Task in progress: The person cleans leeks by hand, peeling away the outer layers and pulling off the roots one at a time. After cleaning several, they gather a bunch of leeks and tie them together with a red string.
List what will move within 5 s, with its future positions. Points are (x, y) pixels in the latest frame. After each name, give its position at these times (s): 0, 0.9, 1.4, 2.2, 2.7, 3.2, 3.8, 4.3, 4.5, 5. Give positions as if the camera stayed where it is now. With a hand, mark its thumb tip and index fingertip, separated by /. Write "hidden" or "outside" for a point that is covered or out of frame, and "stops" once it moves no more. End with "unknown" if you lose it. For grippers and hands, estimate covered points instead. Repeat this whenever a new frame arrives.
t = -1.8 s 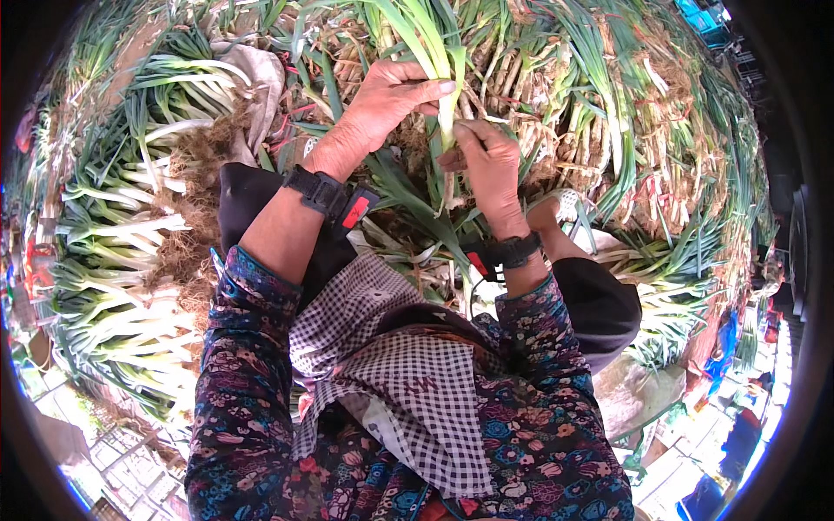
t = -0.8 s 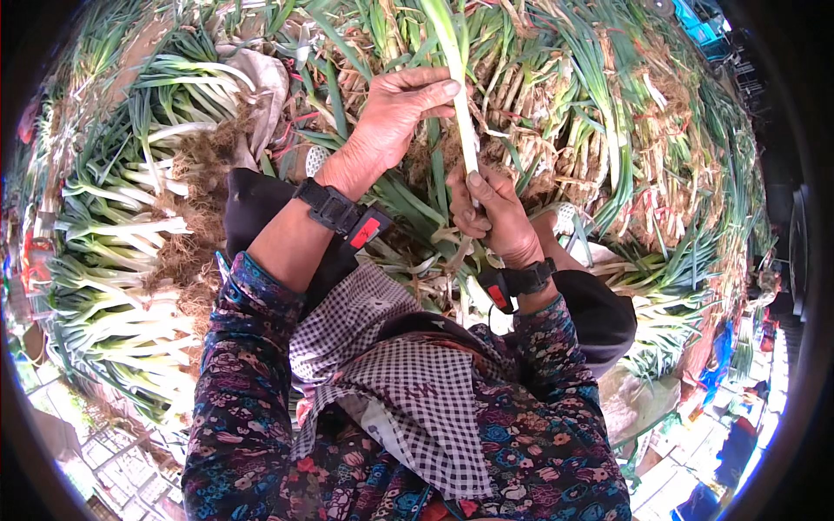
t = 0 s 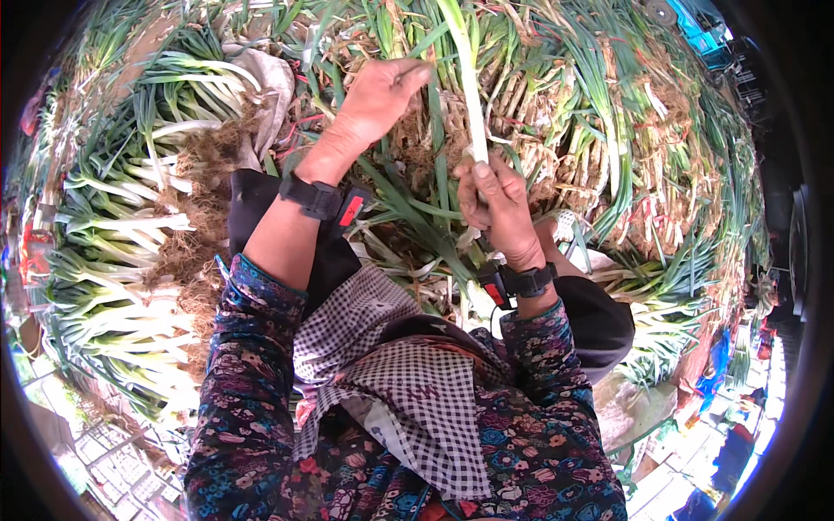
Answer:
slender leek: (469, 81) (440, 82) (454, 97) (446, 99) (432, 83) (423, 85) (342, 81) (322, 81) (356, 98) (352, 102)
left hand: (437, 88)/(439, 84) (455, 93)/(458, 94) (464, 99)/(473, 101) (452, 84)/(473, 84) (432, 60)/(445, 65) (405, 39)/(430, 49) (281, 13)/(313, 3) (249, 24)/(289, 13) (299, 38)/(337, 33) (301, 38)/(336, 33)
right hand: (481, 164)/(459, 176) (470, 137)/(474, 123) (491, 134)/(480, 138) (503, 150)/(491, 152) (461, 135)/(469, 129) (493, 142)/(488, 132) (481, 239)/(482, 239) (486, 253)/(486, 243) (434, 177)/(442, 161) (435, 240)/(432, 229)

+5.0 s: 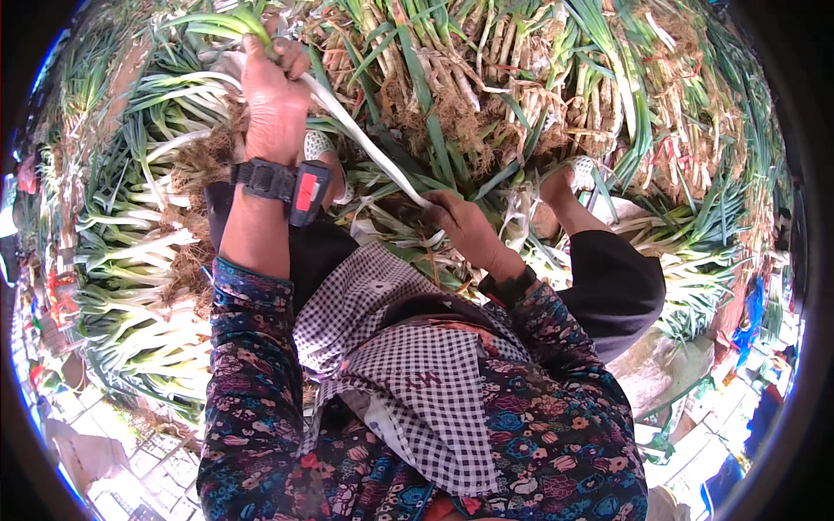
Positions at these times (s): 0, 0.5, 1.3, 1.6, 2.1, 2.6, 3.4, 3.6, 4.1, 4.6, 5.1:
slender leek: (313, 86) (325, 134) hidden hidden hidden hidden hidden hidden hidden hidden hidden
thick leek with broad green leaves: hidden hidden (435, 51) (431, 135) (468, 132) (468, 80) (461, 129) (452, 118) (425, 105) (417, 96) (404, 88)
left hand: (246, 38)/(282, 22) (300, 98)/(321, 95) (347, 102)/(366, 101) (380, 94)/(392, 97) (454, 82)/(449, 83) (459, 127)/(454, 117) (430, 18)/(435, 11) (414, 13)/outside outside (383, 14)/(395, 5) (358, 6)/outside
right hand: (433, 211)/(429, 198) (430, 149)/(426, 154) (440, 94)/(435, 107) (434, 191)/(429, 198) (464, 208)/(467, 207) (473, 174)/(467, 188) (477, 213)/(467, 210) (473, 146)/(459, 139) (468, 167)/(464, 160) (445, 154)/(431, 152) (439, 189)/(430, 186)

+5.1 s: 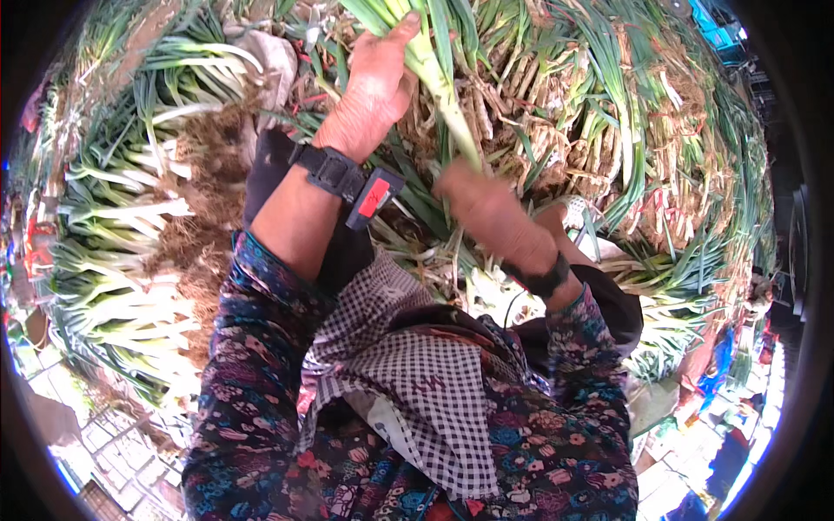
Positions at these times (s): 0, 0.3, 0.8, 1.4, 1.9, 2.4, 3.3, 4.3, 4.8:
thick leek with broad green leaves: (447, 104) (463, 92) (464, 117) (458, 118) (454, 135) (440, 135) (439, 141) (427, 95) (425, 117)
right hand: (457, 205)/(449, 201) (472, 100)/(468, 88) (471, 131)/(461, 107) (475, 125)/(470, 119) (481, 153)/(487, 149) (449, 153)/(460, 152) (452, 141)/(450, 136) (436, 154)/(425, 119) (438, 210)/(447, 184)

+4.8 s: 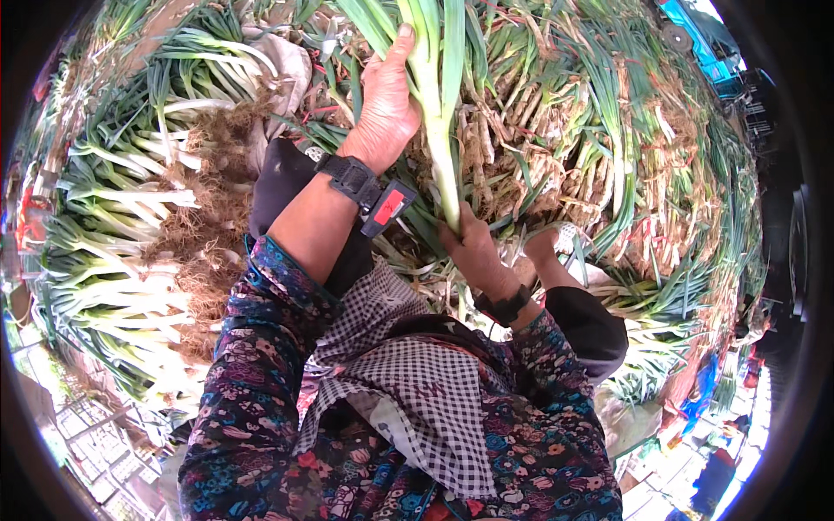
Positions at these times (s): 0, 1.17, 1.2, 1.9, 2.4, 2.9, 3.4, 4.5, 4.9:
thick leek with broad green leaves: (438, 137) (464, 108) (465, 104) (418, 82) (412, 80) (401, 82) (362, 76) (418, 84) (297, 97)
left hand: (405, 30)/(419, 29) (439, 24)/(467, 36) (442, 23)/(472, 36) outside outside (297, 10)/(342, 4) outside (374, 32)/(427, 46) (240, 37)/(259, 43)
right hand: (441, 226)/(450, 201) (494, 123)/(483, 115) (497, 132)/(487, 126) (468, 171)/(482, 150) (454, 178)/(459, 168) (516, 167)/(525, 168) (502, 278)/(503, 270) (442, 203)/(446, 189) (448, 245)/(448, 237)

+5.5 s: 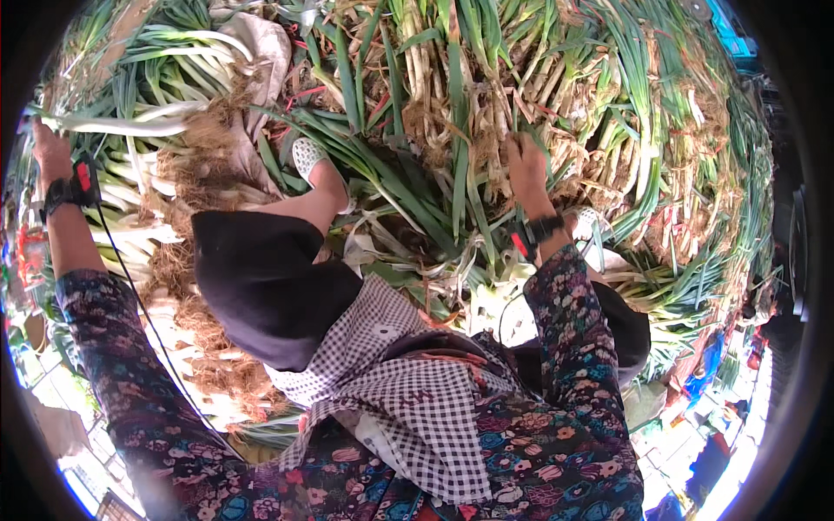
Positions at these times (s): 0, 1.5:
leek with a yellowed outer leaf: (499, 111) (490, 133)
left hand: (73, 111)/(62, 101) (504, 161)/(507, 142)
right hand: (503, 143)/(507, 140) (542, 226)/(545, 193)

